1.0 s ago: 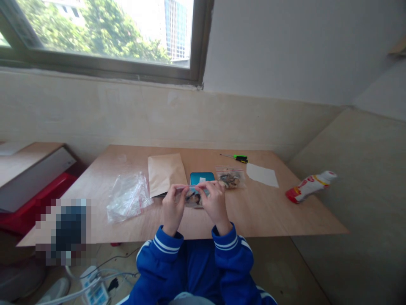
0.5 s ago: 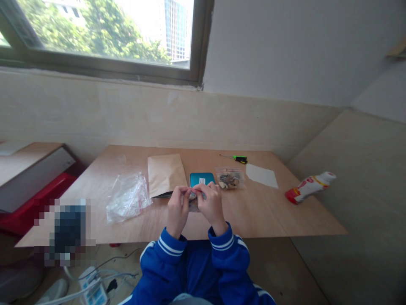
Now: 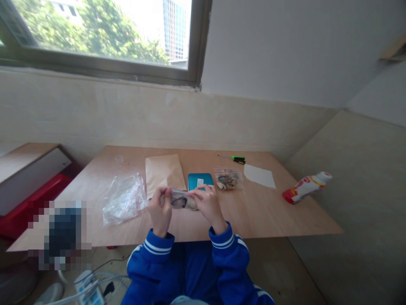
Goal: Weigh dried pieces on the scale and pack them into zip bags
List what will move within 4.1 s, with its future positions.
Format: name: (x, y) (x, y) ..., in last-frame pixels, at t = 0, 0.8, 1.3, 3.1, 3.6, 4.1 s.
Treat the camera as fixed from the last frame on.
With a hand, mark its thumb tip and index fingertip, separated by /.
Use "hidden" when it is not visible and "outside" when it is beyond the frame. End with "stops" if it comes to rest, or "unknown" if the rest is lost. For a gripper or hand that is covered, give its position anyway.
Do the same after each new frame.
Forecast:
filled clear zip bag: (184, 202) (192, 205) (225, 188) (232, 185) stops
left hand: (170, 190)/(172, 193) (168, 188)/(175, 196) (175, 193)/(176, 186) (167, 181)/(171, 175) (163, 175)/(166, 171) (162, 171)/(165, 168)
right hand: (189, 192)/(185, 195) (208, 191)/(202, 194) (231, 184)/(232, 184) (167, 173)/(161, 174) (171, 185)/(167, 190) (202, 177)/(200, 173)

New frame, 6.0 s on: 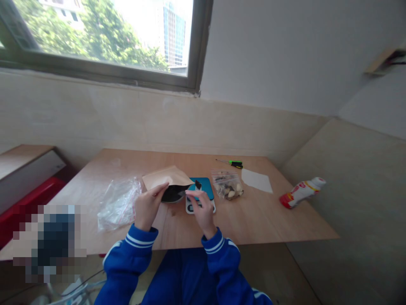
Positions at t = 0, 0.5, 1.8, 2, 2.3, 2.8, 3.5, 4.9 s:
small dark dried piece: hidden (167, 221) (170, 220) (193, 196) (195, 189) stops
tan dried piece: hidden hidden hidden hidden hidden hidden (175, 201) (206, 182)
left hand: (164, 188)/(167, 183) (165, 185)/(167, 181) (163, 186)/(164, 182) (162, 185)/(164, 181) (163, 185)/(164, 182) (163, 202)/(167, 196) (161, 192)/(164, 187) (163, 202)/(166, 196)
right hand: (191, 196)/(186, 194) (204, 190)/(201, 190) (170, 224)/(169, 218) (190, 199)/(189, 195) (197, 191)/(191, 190) (162, 196)/(155, 191) (171, 205)/(169, 197) (160, 203)/(157, 198)

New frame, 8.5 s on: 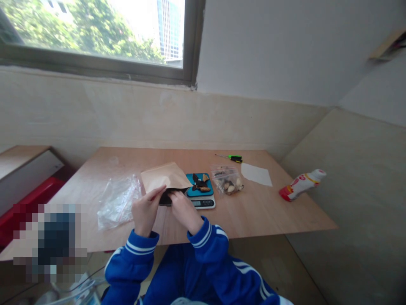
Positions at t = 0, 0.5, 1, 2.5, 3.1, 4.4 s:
brown kraft paper pouch: (166, 180) (165, 183) (165, 183) (164, 176) (163, 174) (164, 171)
rounded brown dried piece: hidden hidden hidden (196, 176) (190, 185) (190, 185)
left hand: (162, 192)/(163, 186) (163, 198)/(166, 191) (165, 198)/(168, 191) (155, 182)/(156, 179) (156, 185)/(158, 181) (138, 204)/(135, 200)
right hand: (173, 201)/(164, 195) (164, 197)/(160, 193) (165, 198)/(163, 190) (201, 178)/(198, 176) (211, 191)/(208, 183) (214, 206)/(209, 202)

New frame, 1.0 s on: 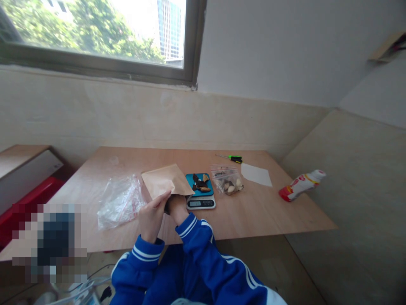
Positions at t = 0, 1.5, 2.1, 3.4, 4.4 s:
brown kraft paper pouch: (166, 183) (164, 176) (164, 174) (164, 172) (166, 176)
rounded brown dried piece: hidden (196, 176) (191, 186) stops
left hand: (166, 198)/(169, 191) (155, 182)/(156, 179) (157, 185)/(158, 182) (138, 204)/(135, 200) (160, 188)/(164, 183)
right hand: (165, 198)/(163, 190) (201, 178)/(199, 176) (212, 191)/(209, 183) (215, 206)/(209, 202) (164, 185)/(162, 183)

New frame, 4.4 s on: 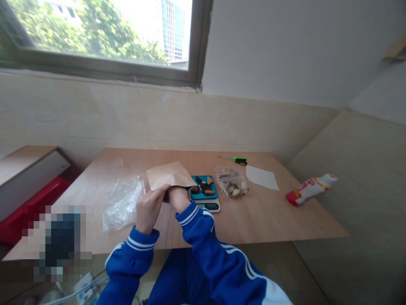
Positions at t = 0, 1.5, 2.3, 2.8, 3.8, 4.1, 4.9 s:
clear zip bag with red seal line: hidden hidden hidden (132, 194) (131, 189) (150, 186) (167, 192)
left hand: (164, 191)/(168, 185) (162, 193)/(165, 190) (146, 204)/(142, 200) (146, 201)/(142, 203) (140, 196)/(136, 201) (157, 199)/(156, 201) (157, 200)/(154, 204)
right hand: (168, 187)/(166, 185) (206, 201)/(205, 196) (195, 218)/(188, 214) (175, 236)/(166, 235) (162, 205)/(162, 191) (158, 196)/(158, 193) (177, 195)/(181, 198)

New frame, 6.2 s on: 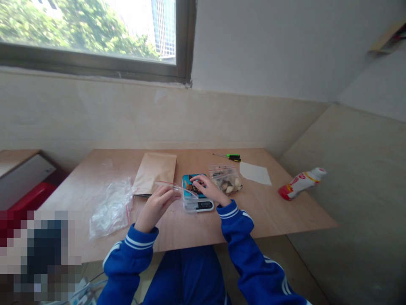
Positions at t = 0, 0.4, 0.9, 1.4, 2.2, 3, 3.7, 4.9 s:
clear zip bag with red seal line: (181, 197) (178, 197) (181, 197) (184, 198) (187, 198) (183, 206) (176, 200) (177, 200)
dark oval dried piece: hidden hidden (201, 188) (203, 188) (205, 181) hidden hidden hidden
tan dried piece: (203, 179) (203, 179) (203, 179) (203, 179) (203, 179) (203, 179) (203, 179) (194, 173)
long brown dried piece: hidden hidden (203, 192) (203, 190) (203, 176) hidden hidden hidden
right hand: (195, 184)/(191, 183) (199, 195)/(194, 184) (200, 193)/(195, 185) (200, 192)/(197, 188) (206, 178)/(203, 174) (186, 193)/(183, 189) (188, 190)/(187, 183) (189, 180)/(190, 175)

